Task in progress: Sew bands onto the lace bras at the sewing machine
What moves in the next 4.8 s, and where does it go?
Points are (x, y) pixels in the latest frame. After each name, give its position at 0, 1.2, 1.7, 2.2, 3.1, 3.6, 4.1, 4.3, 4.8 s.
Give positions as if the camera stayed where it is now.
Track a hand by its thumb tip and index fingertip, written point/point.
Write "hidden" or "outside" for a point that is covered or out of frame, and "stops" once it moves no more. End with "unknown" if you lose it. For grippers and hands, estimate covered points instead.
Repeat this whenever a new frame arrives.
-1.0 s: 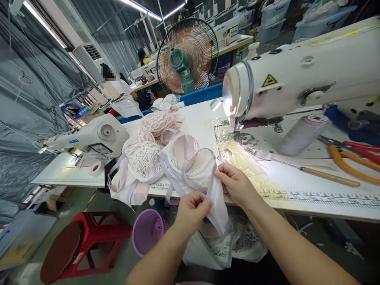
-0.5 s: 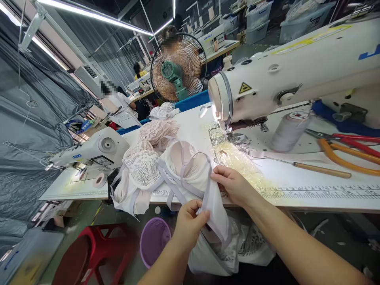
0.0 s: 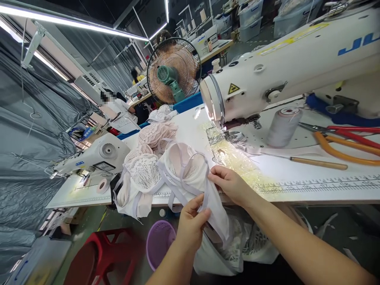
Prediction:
left hand: (209, 210)/(206, 195) (216, 217)/(216, 200) (225, 218)/(220, 198) (225, 221)/(234, 204) (210, 175)/(215, 175) (228, 189)/(231, 173) (228, 197)/(232, 174) (228, 198)/(228, 169) (254, 200)/(243, 173)
right hand: (208, 175)/(215, 181) (230, 181)/(225, 171) (228, 217)/(218, 200) (239, 211)/(223, 197) (256, 185)/(253, 190) (279, 163)/(284, 159) (249, 184)/(244, 175) (251, 186)/(245, 175) (265, 179)/(256, 172)

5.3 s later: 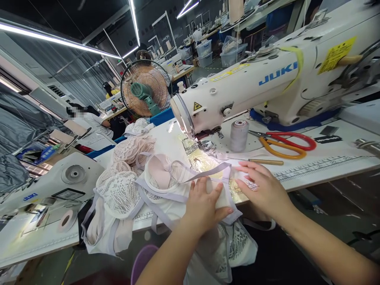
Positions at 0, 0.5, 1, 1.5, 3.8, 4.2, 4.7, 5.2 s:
white lace bra with lavender bands: (173, 188) (173, 185) (169, 186) (168, 198) (215, 221) (227, 220) (232, 214) (220, 194)
left hand: (233, 213)/(222, 185) (207, 190)/(208, 182) (194, 206)/(195, 192) (154, 215)/(159, 208) (199, 237)/(214, 226) (224, 243)/(223, 256) (211, 168)/(199, 174) (197, 159)/(192, 157)
right hand: (238, 179)/(234, 169) (221, 172)/(221, 160) (209, 224)/(196, 217) (182, 201)/(176, 204) (197, 173)/(209, 177) (215, 179)/(226, 180) (223, 186)/(208, 173) (212, 173)/(204, 168)

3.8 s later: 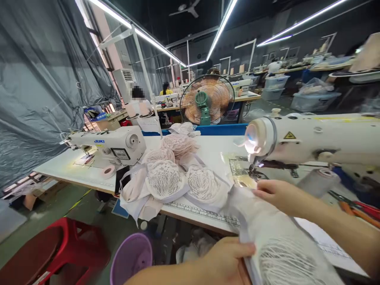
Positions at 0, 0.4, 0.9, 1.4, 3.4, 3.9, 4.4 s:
white lace bra with lavender bands: (279, 241) (281, 251) (286, 250) (277, 224) hidden hidden (175, 153)
white lace bra with lavender bands: (183, 185) (183, 185) (183, 185) (183, 185) (184, 186) (182, 197) (178, 199)
left hand: (258, 244)/(270, 246) (271, 269)/(261, 280) (269, 196)/(252, 194) (258, 179)/(247, 175) (212, 217)/(212, 205) (179, 225)/(185, 223) (171, 216)/(176, 211)
right hand: (253, 192)/(266, 202) (269, 208)/(285, 216) (280, 219)/(261, 198) (272, 200)/(258, 191) unknown

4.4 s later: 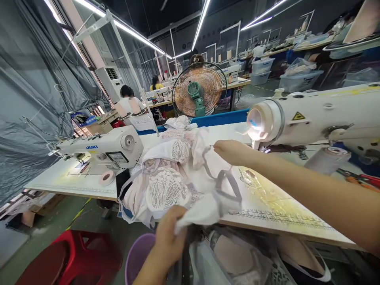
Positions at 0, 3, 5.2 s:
white lace bra with lavender bands: (187, 199) (212, 180) (208, 166)
left hand: (184, 220)/(188, 215) (164, 145)/(161, 139) (262, 168)/(254, 168)
right hand: (208, 149)/(212, 154) (281, 191)/(288, 196) unknown

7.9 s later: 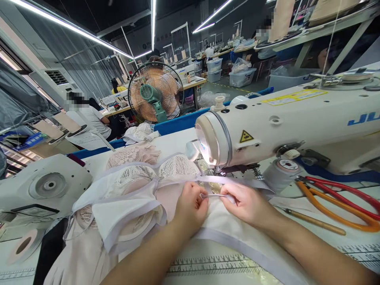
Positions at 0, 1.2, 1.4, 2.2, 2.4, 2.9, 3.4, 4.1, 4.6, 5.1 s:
left hand: (209, 202)/(209, 201) (215, 202)/(216, 197) (218, 210)/(220, 199) (219, 214)/(224, 207) (221, 211)/(224, 207) (218, 209)/(219, 205) (216, 209)/(215, 200) (217, 212)/(217, 214) (221, 213)/(225, 210) (223, 213)/(227, 204)
right hand: (223, 196)/(225, 202) (220, 215)/(216, 217) (222, 219)/(217, 221) (222, 209)/(215, 213) (222, 211)/(216, 216) (222, 212)/(218, 217) (223, 211)/(216, 215) (221, 204)/(220, 209) (222, 206)/(229, 215) (219, 197)/(220, 197)

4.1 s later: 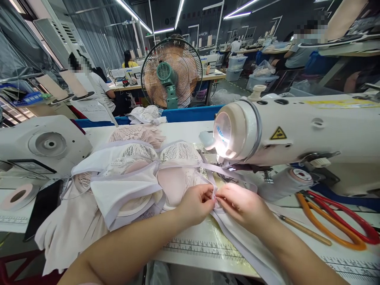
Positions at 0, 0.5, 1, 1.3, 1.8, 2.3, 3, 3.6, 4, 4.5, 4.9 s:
left hand: (216, 203)/(216, 205) (220, 205)/(225, 203) (222, 205)/(228, 198) (217, 206)/(217, 196) (211, 196)/(208, 191) (208, 194)/(208, 186) (202, 197)/(205, 194) (214, 195)/(210, 194) (218, 190)/(211, 192) (216, 190)/(209, 193) (219, 192)/(211, 196)
right hand: (221, 196)/(218, 201) (222, 199)/(226, 208) (221, 190)/(221, 190) (216, 191)/(217, 187) (218, 199)/(206, 185) (217, 196)/(225, 197) (216, 188)/(228, 192) (213, 192)/(211, 189) (214, 188)/(216, 186) (216, 189)/(215, 195) (217, 191)/(220, 194)

